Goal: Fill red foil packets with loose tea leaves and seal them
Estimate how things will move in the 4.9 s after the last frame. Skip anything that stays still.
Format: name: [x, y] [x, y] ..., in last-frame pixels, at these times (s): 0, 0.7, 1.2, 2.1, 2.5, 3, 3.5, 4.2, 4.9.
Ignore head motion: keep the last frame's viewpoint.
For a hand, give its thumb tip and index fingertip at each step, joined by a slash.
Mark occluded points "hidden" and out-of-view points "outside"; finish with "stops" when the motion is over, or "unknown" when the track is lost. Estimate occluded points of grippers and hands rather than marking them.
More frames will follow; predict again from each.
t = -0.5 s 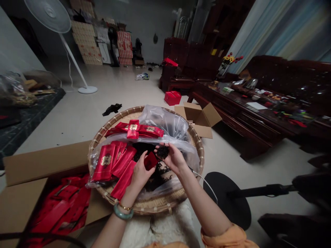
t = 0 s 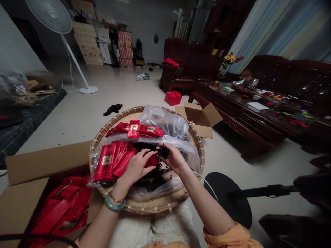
left hand: [154, 166]/[156, 153] [152, 161]/[158, 154] [150, 162]/[155, 160] [148, 158]/[151, 158] [150, 160]/[151, 159] [147, 164]/[149, 165] [146, 165]/[149, 164] [149, 162]/[149, 151] [153, 171]/[153, 165]
right hand: [164, 144]/[161, 144] [163, 146]/[160, 145] [160, 151]/[156, 146] [164, 153]/[160, 150] [153, 160]/[149, 157] [157, 162]/[153, 163] [151, 164]/[148, 163] [154, 161]/[152, 161] [164, 151]/[166, 154]

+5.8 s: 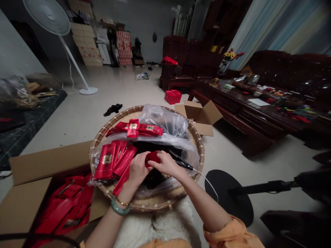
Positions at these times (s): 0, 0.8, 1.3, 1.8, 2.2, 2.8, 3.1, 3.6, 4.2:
red foil packet: [152, 159] [146, 160] [145, 161] [149, 163] [150, 163] [149, 164] [149, 162] [152, 165] [153, 166]
left hand: [151, 163]/[150, 154] [149, 163]/[144, 152] [150, 161]/[144, 150] [146, 157]/[148, 153] [147, 157]/[151, 155] [146, 158]/[150, 158] [146, 156]/[149, 156] [156, 170]/[155, 162] [152, 165]/[151, 159]
right hand: [150, 161]/[153, 166] [161, 172]/[159, 169] [158, 175]/[153, 172] [166, 148]/[164, 148] [159, 153]/[151, 147] [161, 153]/[154, 148] [158, 160]/[155, 152] [156, 152]/[158, 155] [153, 164]/[153, 161]

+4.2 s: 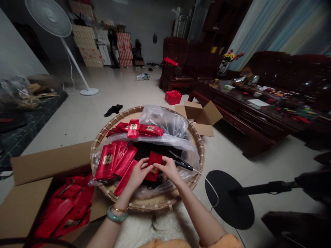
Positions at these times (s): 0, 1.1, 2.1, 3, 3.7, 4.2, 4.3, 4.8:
red foil packet: [154, 166] [152, 168] [161, 159] [151, 163] [147, 162] [151, 163] [151, 162] [157, 159]
left hand: [152, 165]/[151, 159] [150, 172]/[145, 171] [151, 155]/[153, 158] [141, 160]/[144, 159] stops
right hand: [153, 165]/[153, 162] [154, 171]/[158, 167] [169, 160]/[166, 151] [149, 175]/[148, 158] [149, 169]/[148, 154] [157, 166]/[151, 158] [158, 166]/[152, 155] [173, 164]/[162, 150]

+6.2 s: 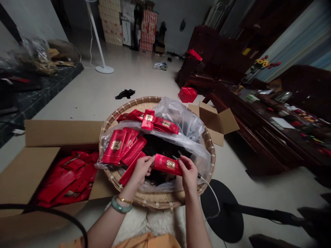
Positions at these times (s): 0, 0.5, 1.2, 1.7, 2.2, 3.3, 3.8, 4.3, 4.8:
red foil packet: [168, 165] [166, 166] [166, 166] [161, 163] [159, 164] hidden hidden hidden [162, 162]
handful of dark tea leaves: [146, 163] [140, 157] [142, 156] [146, 153] [144, 153] [147, 152] [155, 148] [156, 150] [158, 152]
left hand: [156, 157]/[154, 161] [137, 149]/[140, 144] [141, 149]/[143, 145] [141, 144]/[144, 142] [139, 142]/[142, 144] [142, 141]/[146, 141] [147, 136]/[154, 140] [149, 137]/[157, 141] [150, 138]/[159, 142]
right hand: [181, 161]/[182, 157] [154, 150]/[151, 138] [158, 150]/[156, 145] [164, 157]/[161, 153] [157, 168]/[155, 158] [163, 174]/[162, 168] [159, 168]/[159, 166] [159, 167]/[160, 168] [161, 165]/[160, 164]

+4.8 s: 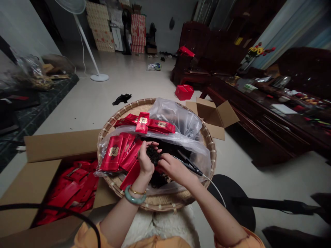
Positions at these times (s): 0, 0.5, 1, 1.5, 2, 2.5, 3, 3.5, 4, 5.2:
handful of dark tea leaves: [153, 154] [156, 156] [157, 156] [157, 156] [160, 156] hidden hidden hidden hidden hidden
right hand: [160, 167]/[158, 166] [164, 164]/[160, 164] [165, 164]/[160, 162] [165, 164]/[160, 164] [163, 164]/[162, 165] [162, 166]/[162, 166] [163, 164]/[163, 164] [166, 156]/[163, 156] [164, 162]/[164, 161] [165, 162]/[166, 162]

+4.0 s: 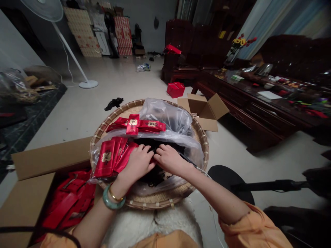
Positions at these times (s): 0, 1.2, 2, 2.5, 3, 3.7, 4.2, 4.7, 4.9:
red foil packet: [154, 163] [155, 160] [154, 161] [155, 164] [158, 164] [157, 163] [156, 166] [154, 172] [153, 171]
left hand: [154, 160]/[154, 158] [155, 158]/[156, 156] [153, 163]/[153, 162] [153, 164]/[150, 167] [156, 163]/[153, 165] [152, 160]/[151, 161] [155, 153]/[154, 150] [156, 157]/[156, 153] [160, 163]/[159, 158]
right hand: [156, 161]/[157, 160] [157, 160]/[158, 161] [158, 162]/[158, 162] [158, 161]/[160, 162] [159, 164]/[162, 160] [157, 162]/[155, 154] [158, 153]/[159, 151] [156, 154]/[159, 155] [158, 153]/[159, 154]

